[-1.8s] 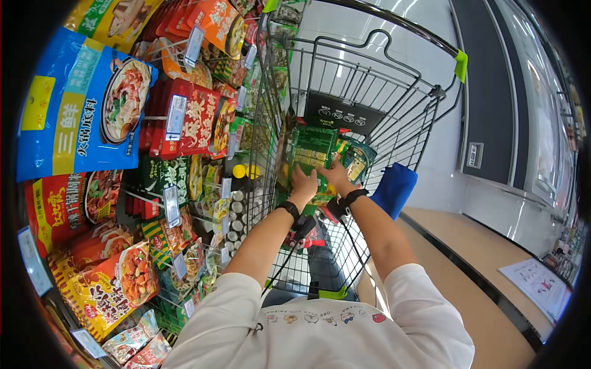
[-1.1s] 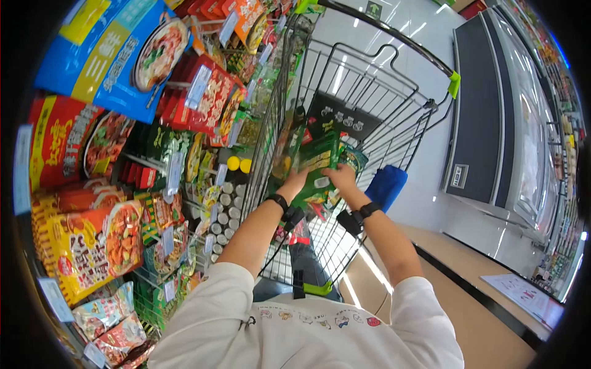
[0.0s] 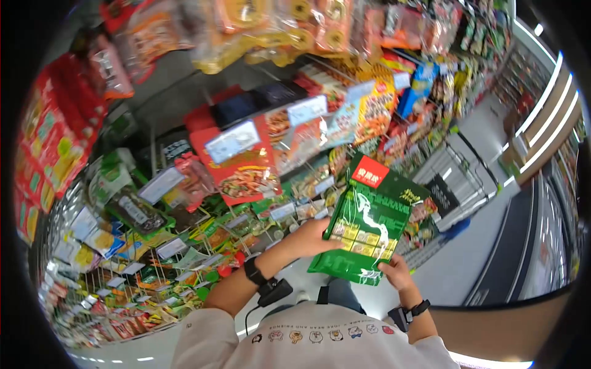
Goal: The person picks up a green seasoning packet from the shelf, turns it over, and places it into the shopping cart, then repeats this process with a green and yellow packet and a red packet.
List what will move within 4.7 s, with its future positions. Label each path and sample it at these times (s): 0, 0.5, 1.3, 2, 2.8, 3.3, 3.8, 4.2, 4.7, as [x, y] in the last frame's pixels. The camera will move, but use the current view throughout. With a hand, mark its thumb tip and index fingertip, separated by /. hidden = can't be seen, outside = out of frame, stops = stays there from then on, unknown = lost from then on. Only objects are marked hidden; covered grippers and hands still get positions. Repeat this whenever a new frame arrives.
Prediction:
dark green fish seasoning packet: [368, 221] [381, 221] [396, 183] [388, 177] [370, 178] [363, 188] [365, 175] [380, 174] [385, 167]
left hand: [341, 246]/[346, 227] [344, 233]/[355, 221] [373, 198]/[373, 176] [358, 165]/[356, 153] [352, 169]/[354, 164] [349, 172]/[354, 173] [347, 172]/[350, 176] [368, 174]/[364, 185] [375, 172]/[371, 184]
right hand: [380, 267]/[376, 254] [382, 230]/[370, 221] [411, 199]/[416, 182] [405, 190]/[407, 170] [383, 189]/[384, 178] [392, 182]/[389, 176] [384, 171]/[386, 169] [396, 163]/[396, 161] [396, 156]/[402, 158]

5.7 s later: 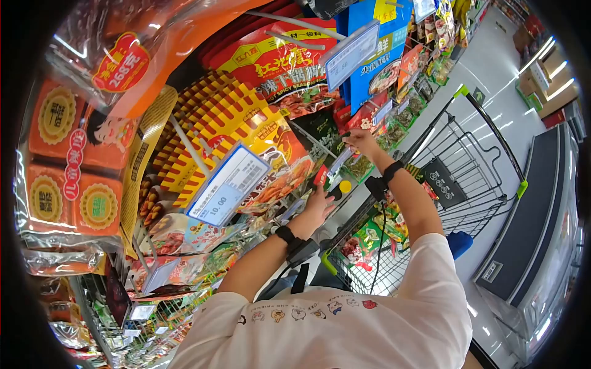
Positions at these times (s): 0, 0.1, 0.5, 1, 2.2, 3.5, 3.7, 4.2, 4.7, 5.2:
dark green fish seasoning packet: [336, 161] [333, 158] [330, 154] [331, 153] [325, 149] [308, 171] stops
left hand: [319, 182]/[321, 188] [316, 180]/[318, 186] [315, 176]/[316, 182] [312, 174]/[313, 180] [318, 185]/[319, 174] outside outside [311, 365]/[315, 365] [286, 352]/[285, 347] [301, 353]/[301, 351]
right hand: [345, 140]/[349, 141] [342, 137]/[347, 138] [339, 133]/[343, 133] [338, 134]/[341, 132] [335, 121]/[325, 128] [332, 260]/[334, 255] [325, 271]/[327, 267] [333, 277]/[332, 268] [337, 297]/[336, 282] [339, 306]/[336, 291]

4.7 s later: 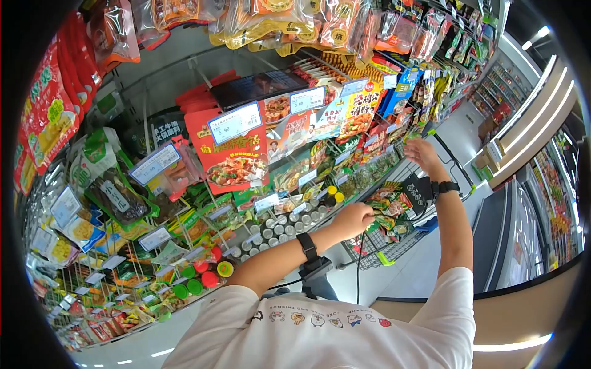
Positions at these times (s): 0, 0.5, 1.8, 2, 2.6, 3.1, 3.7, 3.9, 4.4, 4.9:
left hand: [374, 219]/[370, 218] [373, 243]/[371, 243] [344, 229]/[353, 216] [342, 232]/[351, 220] [337, 233]/[343, 219] [337, 235]/[343, 219] [338, 237]/[343, 220] [338, 237]/[343, 221] [353, 220]/[351, 219] [381, 210]/[376, 210]
right hand: [414, 139]/[409, 140] [418, 137]/[413, 135] [358, 237]/[361, 225] [359, 240]/[357, 228] [353, 247]/[353, 238] [352, 248]/[353, 242] [352, 248]/[355, 245] [352, 248]/[355, 246] [355, 246]/[357, 246] [393, 221]/[391, 225]

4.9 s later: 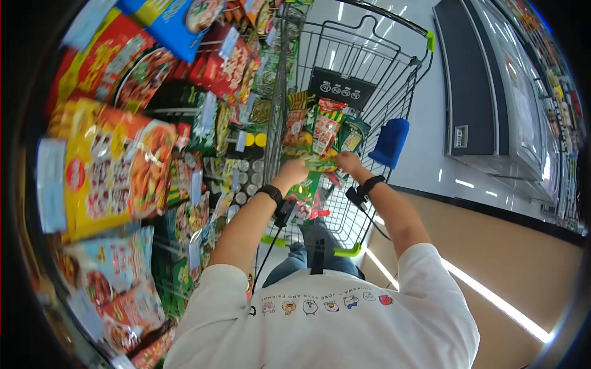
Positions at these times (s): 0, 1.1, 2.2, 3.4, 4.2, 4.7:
orange packet with green and yellow striped top: [326, 128] [327, 126] [249, 354] [194, 341] [183, 329] [196, 314]
left hand: [305, 170]/[301, 170] [307, 153]/[301, 155] [235, 349]/[244, 334] [182, 357]/[185, 337] [195, 348]/[178, 328] [212, 334]/[200, 312]
right hand: [334, 159]/[336, 160] [332, 135]/[334, 136] [257, 350]/[238, 356] [185, 320]/[201, 321] [168, 299]/[181, 308] [183, 304]/[181, 301]

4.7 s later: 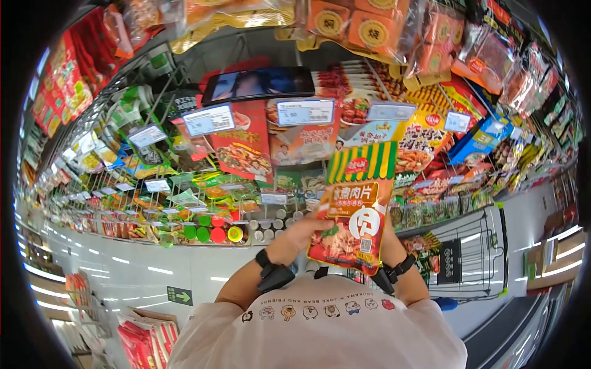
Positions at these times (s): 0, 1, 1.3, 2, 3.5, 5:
orange packet with green and yellow striped top: [354, 208] [348, 197] [340, 197] [335, 200] [316, 200] [319, 195]
left hand: [332, 224]/[343, 212] [326, 218]/[333, 204] [324, 217]/[324, 201] [316, 221]/[317, 203] [298, 227]/[303, 210] [301, 226]/[303, 210]
right hand: [372, 198]/[356, 194] [375, 192]/[374, 181] [378, 190]/[372, 183] [378, 191]/[383, 202] [361, 168]/[351, 178] [367, 168]/[353, 174]

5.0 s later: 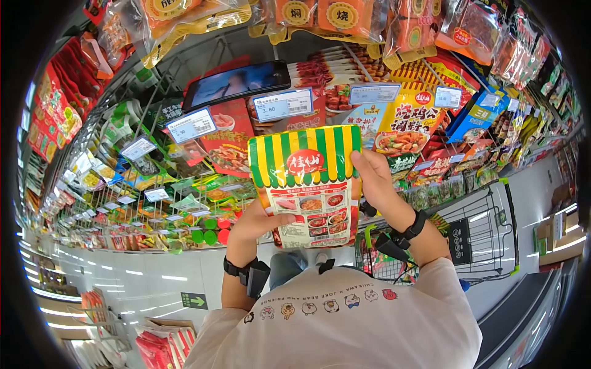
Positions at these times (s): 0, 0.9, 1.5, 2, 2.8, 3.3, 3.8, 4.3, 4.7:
orange packet with green and yellow striped top: [307, 187] [311, 188] [340, 212] [349, 204] [310, 224] [290, 206] [281, 197] [274, 192] [271, 191]
left hand: [293, 220]/[294, 204] [299, 219]/[300, 198] [329, 226]/[347, 217] [339, 203]/[353, 203] [289, 222]/[291, 221] [274, 213]/[274, 206] [264, 204]/[266, 200] [258, 195]/[260, 194] [254, 189]/[255, 189]
right hand: [353, 154]/[341, 162] [362, 151]/[345, 154] [337, 177]/[318, 183] [367, 164]/[362, 151] [314, 210]/[314, 207] [300, 195]/[302, 194] [294, 190]/[294, 190] [293, 191]/[293, 190] [289, 186]/[290, 187]

